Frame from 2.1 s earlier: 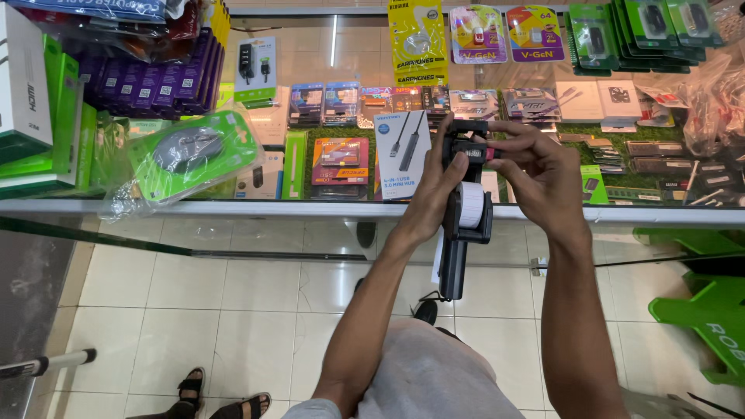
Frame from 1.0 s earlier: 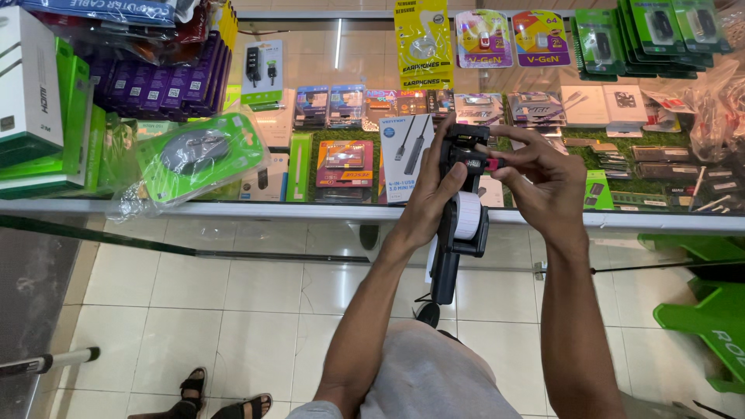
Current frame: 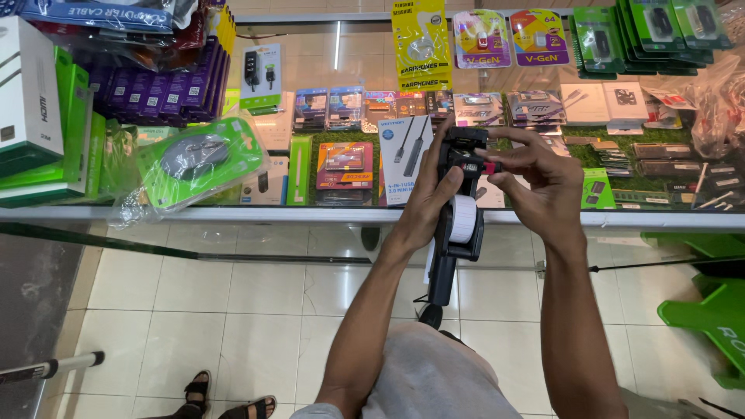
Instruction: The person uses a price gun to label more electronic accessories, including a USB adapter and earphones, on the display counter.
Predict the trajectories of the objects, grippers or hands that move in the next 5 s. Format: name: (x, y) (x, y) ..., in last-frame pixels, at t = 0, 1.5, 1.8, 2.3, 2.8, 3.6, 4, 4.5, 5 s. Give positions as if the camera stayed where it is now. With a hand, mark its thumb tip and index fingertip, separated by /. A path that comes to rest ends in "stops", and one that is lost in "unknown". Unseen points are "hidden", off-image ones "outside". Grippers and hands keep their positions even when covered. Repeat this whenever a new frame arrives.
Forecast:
black price gun: (459, 205) (455, 171) (479, 165) (500, 167) (521, 157) (510, 168) (549, 138) (538, 142) (547, 133)
left hand: (456, 166)/(444, 112) (444, 135)/(409, 93) (495, 169)/(410, 103) (427, 140)/(419, 107) (446, 126)/(444, 94) (448, 116)/(454, 115) (447, 192)/(452, 106) (453, 198)/(446, 110) (438, 170)/(381, 120)
right hand: (489, 170)/(492, 151) (538, 210)/(494, 161) (446, 215)/(458, 215) (459, 202)/(481, 229) (487, 207)/(488, 221) (488, 230)/(487, 233) (468, 191)/(481, 187) (456, 188)/(478, 184) (470, 169)/(485, 173)

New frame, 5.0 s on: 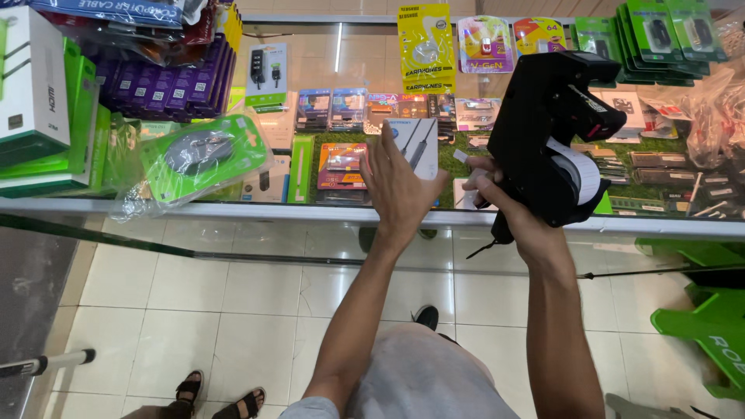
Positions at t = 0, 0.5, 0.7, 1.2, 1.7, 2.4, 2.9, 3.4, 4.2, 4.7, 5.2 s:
black price gun: (549, 140) (543, 137) (545, 136) (549, 135) (545, 137) (508, 155) (494, 155) (490, 158) (486, 161) (476, 165) (489, 161)
white and blue Vention USB hub box: (413, 154) (447, 151) (453, 154) (454, 156) (451, 159) (347, 119) (322, 71) (320, 65) (320, 65) (298, 60) hidden
white and green USB hub box: (267, 76) (267, 76) (267, 76) (267, 76) (267, 76) (267, 76) (267, 76) (267, 76) (314, 54) (282, 58) (267, 67)
left hand: (441, 174)/(386, 123) (466, 181)/(435, 124) (470, 187)/(447, 135) (473, 188)/(455, 142) (473, 190)/(452, 142) (382, 139)/(347, 99) (350, 84)/(321, 64) (289, 76)/(242, 53) (339, 66)/(294, 44) (309, 91)/(262, 41) (390, 66)/(340, 21)
right hand: (473, 174)/(488, 178) (461, 185)/(468, 169) (466, 188)/(463, 153) (469, 189)/(466, 147) (464, 191)/(460, 167) (453, 198)/(450, 205) (451, 198)/(437, 207) (449, 200)/(445, 206) (450, 203)/(436, 212) (443, 206)/(431, 216) (453, 201)/(440, 210)

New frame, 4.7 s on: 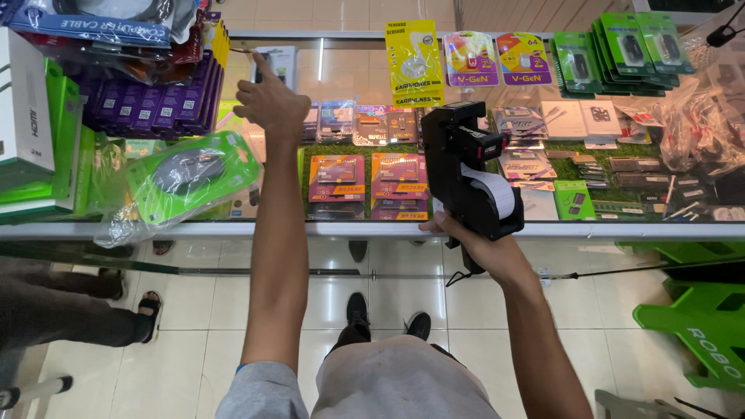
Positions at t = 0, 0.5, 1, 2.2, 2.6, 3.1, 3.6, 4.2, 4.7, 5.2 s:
black price gun: (469, 175) (482, 171) (508, 182) (504, 175) (480, 189) (456, 215) (464, 229) (465, 231) (464, 231) (460, 239)
white and green USB hub box: (274, 72) (259, 81) stops
yellow earphones packet: (414, 61) (414, 61) (412, 62) (368, 150) (373, 156) stops
bunch of yellow earphones packets: (417, 97) (417, 97) (421, 98) (388, 190) (386, 197) stops
left hand: (298, 102)/(251, 53) (380, 77)/(330, 34) (418, 78)/(376, 65) (377, 177)/(333, 157) (470, 152)/(431, 119) (445, 169)/(440, 178) (462, 178)/(452, 148) (462, 186)/(453, 145) (459, 188)/(452, 142) (457, 196)/(450, 143)
right hand: (438, 216)/(426, 226) (448, 211)/(435, 219) (470, 213)/(462, 194) (467, 209)/(457, 195) (453, 231)/(448, 229) (521, 198)/(510, 212) (486, 191)/(490, 173) (489, 197)/(493, 184) (491, 198)/(496, 185) (492, 206)/(497, 192)

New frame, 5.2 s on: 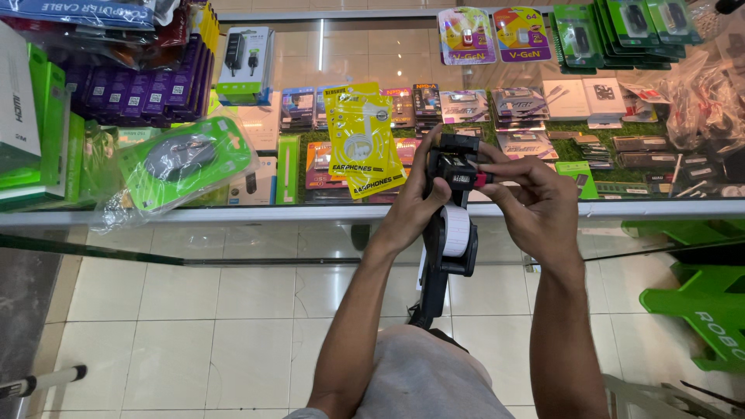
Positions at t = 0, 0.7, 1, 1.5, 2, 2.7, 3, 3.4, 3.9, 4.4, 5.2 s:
black price gun: (449, 216) (448, 219) (451, 219) (452, 217) (449, 211) (449, 209) (446, 207) (444, 204) stops
left hand: (442, 171)/(438, 119) (442, 180)/(435, 120) (444, 183)/(438, 121) (445, 181)/(442, 118) (436, 177)/(435, 113) (437, 179)/(434, 108) (434, 177)/(433, 108) (431, 173)/(430, 105) stops
right hand: (482, 183)/(486, 168) (477, 187)/(484, 173) (477, 186)/(482, 172) (484, 184)/(489, 172) (478, 175)/(481, 167) (481, 178)/(481, 168) (477, 178)/(480, 168) (474, 175)/(477, 161) (477, 172)/(478, 165) (473, 168)/(478, 159) (474, 168)/(476, 155)

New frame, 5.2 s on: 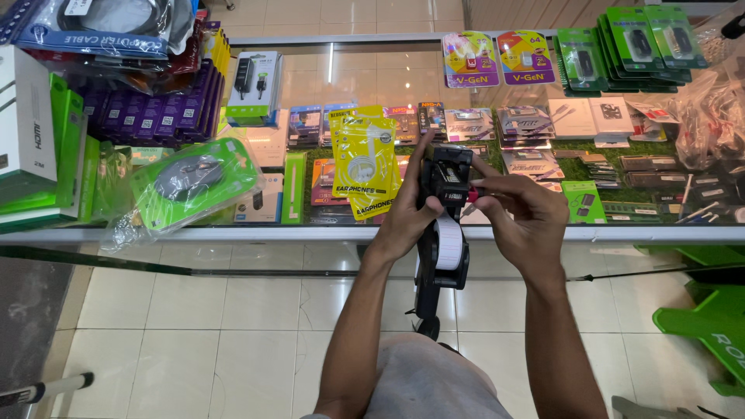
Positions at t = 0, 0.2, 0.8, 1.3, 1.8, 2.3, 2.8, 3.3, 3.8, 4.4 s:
black price gun: (443, 226) (442, 227) (440, 230) (440, 230) (439, 228) (440, 228) (445, 226) (429, 195) (454, 194) (450, 199)
left hand: (431, 200)/(429, 127) (429, 201)/(430, 126) (424, 203)/(432, 132) (424, 201)/(427, 132) (425, 200)/(430, 132) (426, 200)/(429, 130) (430, 204)/(424, 127) (411, 175)/(367, 125) (381, 182)/(379, 136) (395, 184)/(384, 140)
right hand: (475, 195)/(477, 182) (469, 204)/(475, 185) (474, 201)/(478, 189) (469, 205)/(474, 180) (467, 202)/(474, 189) (472, 198)/(478, 186) (473, 224)/(473, 178) (417, 275)/(431, 219) (419, 253)/(430, 233) (434, 250)/(444, 270)

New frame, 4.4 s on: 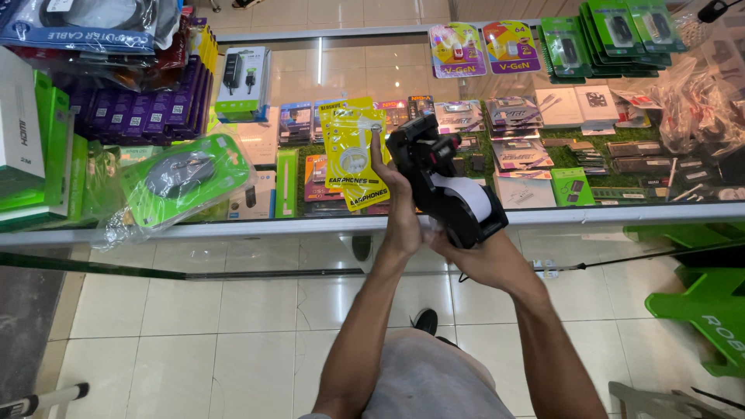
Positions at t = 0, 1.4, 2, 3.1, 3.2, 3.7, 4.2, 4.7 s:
black price gun: (442, 186) (491, 177) (516, 160) (532, 145) (531, 144) (544, 138) (546, 140) (545, 145)
yellow earphones packet: (353, 149) (353, 149) (353, 149) (341, 126) (345, 120) (431, 162) (441, 172) (440, 176)
left hand: (387, 171)/(374, 129) (399, 144)/(402, 141) (434, 225)/(431, 124) (362, 156)/(300, 112) (363, 151)/(306, 106) (418, 150)/(427, 137) (439, 155)/(451, 149) (451, 158)/(454, 165)
right hand: (429, 237)/(439, 256) (467, 231)/(459, 234) (448, 216)/(464, 208) (459, 188)/(470, 181) (459, 188)/(470, 181) (461, 184)/(477, 180) (467, 186)/(482, 184) (463, 190)/(477, 189)

